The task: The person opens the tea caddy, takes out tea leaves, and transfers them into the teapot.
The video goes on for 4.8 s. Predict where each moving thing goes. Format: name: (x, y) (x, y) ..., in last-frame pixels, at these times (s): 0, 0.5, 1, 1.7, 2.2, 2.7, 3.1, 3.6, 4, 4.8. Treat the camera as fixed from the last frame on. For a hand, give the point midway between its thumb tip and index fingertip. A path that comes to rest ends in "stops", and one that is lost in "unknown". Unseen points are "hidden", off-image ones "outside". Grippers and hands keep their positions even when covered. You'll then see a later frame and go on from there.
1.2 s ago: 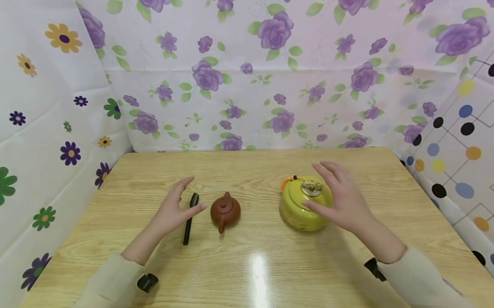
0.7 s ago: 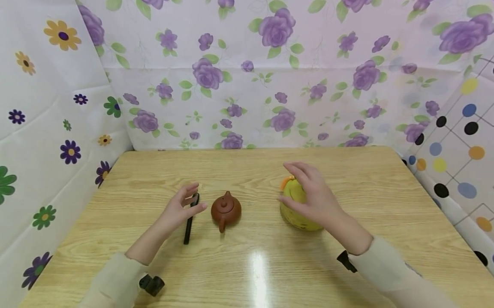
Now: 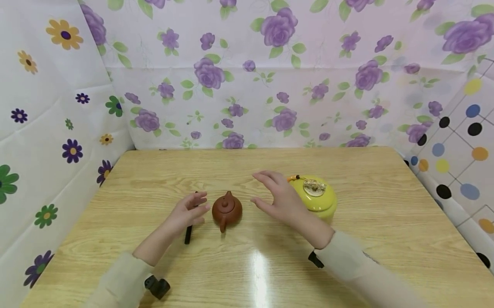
small brown clay teapot lid: (225, 204) (225, 204) (225, 204) (225, 204) (224, 205) (224, 205) (223, 205) (229, 215) (239, 231) (242, 253)
left hand: (205, 198) (209, 200) (212, 202) stops
right hand: (249, 186) (234, 193) (225, 200) (220, 201) (220, 203) (220, 203) (220, 202) (228, 212) (234, 230) (236, 251)

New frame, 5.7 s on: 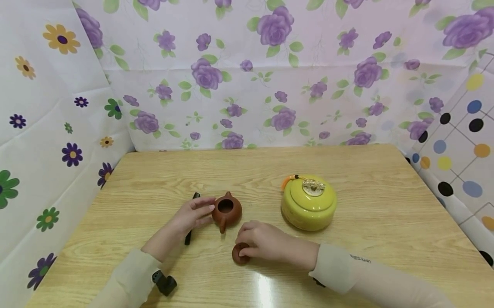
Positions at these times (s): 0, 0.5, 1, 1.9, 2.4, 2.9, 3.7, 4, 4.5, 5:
yellow tea caddy lid with orange tassel: (312, 192) (312, 192) (312, 192) (312, 192) (312, 192) (312, 192) (310, 192) (309, 192) (311, 184) (316, 179)
left hand: (213, 200) (207, 184) (226, 181) (261, 185) (275, 187) (287, 193) (290, 193) stops
right hand: (236, 247) (239, 226) (259, 199) (300, 176) (307, 179) (308, 183) (309, 183) (309, 183) (311, 174) (317, 170)

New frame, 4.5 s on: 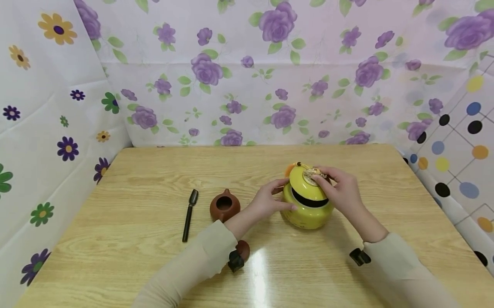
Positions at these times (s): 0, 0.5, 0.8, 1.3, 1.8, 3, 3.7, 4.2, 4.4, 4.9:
yellow tea caddy lid with orange tassel: (310, 182) (315, 178) (322, 176) (340, 180) (352, 193) (357, 217) (355, 221) stops
left hand: (290, 191) (290, 191) (290, 191) (289, 191) (289, 190) (290, 191) (289, 191) (290, 190) (290, 190) (279, 183)
right hand: (310, 173) (317, 169) (324, 167) (341, 171) (353, 184) (356, 207) (355, 211) (355, 211) (355, 207) (351, 194)

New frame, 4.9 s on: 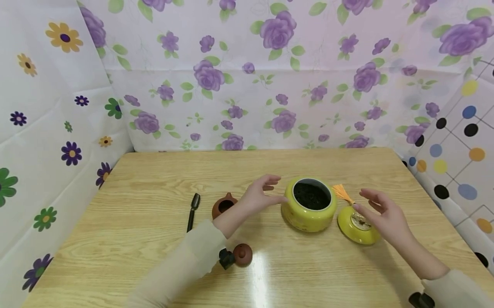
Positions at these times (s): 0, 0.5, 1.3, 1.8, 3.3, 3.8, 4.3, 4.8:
dark long-handled tea scoop: (191, 216) (191, 216) (191, 216) (191, 216) (195, 214) (192, 211) (190, 204) (189, 200)
left hand: (281, 186) (252, 178) (204, 192) (189, 206) (186, 223) (184, 215) (181, 205) (178, 196)
right hand: (352, 196) (341, 188) (326, 190) (321, 193) stops

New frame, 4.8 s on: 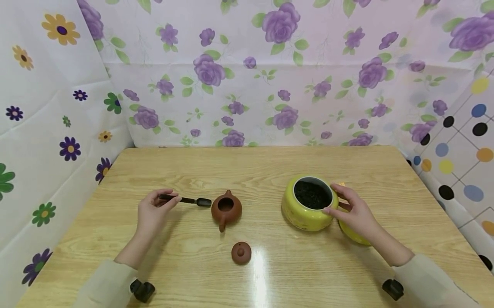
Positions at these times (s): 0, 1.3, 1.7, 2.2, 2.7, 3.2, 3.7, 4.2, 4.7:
dark long-handled tea scoop: (184, 199) (185, 182) (188, 180) (195, 178) (207, 170) (227, 163) (248, 160) (269, 162) (288, 170)
left hand: (177, 193) (177, 172) (178, 167) (184, 166) (195, 162) (212, 147) (234, 144) (258, 145) (280, 152)

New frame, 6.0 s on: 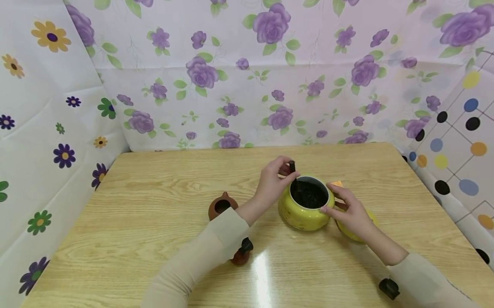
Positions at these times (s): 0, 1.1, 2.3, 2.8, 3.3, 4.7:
dark long-handled tea scoop: (295, 179) (300, 183) (299, 187) (297, 185) (296, 183) (275, 175)
left hand: (293, 168) (299, 179) (292, 175) (288, 172) (285, 169) (261, 160)

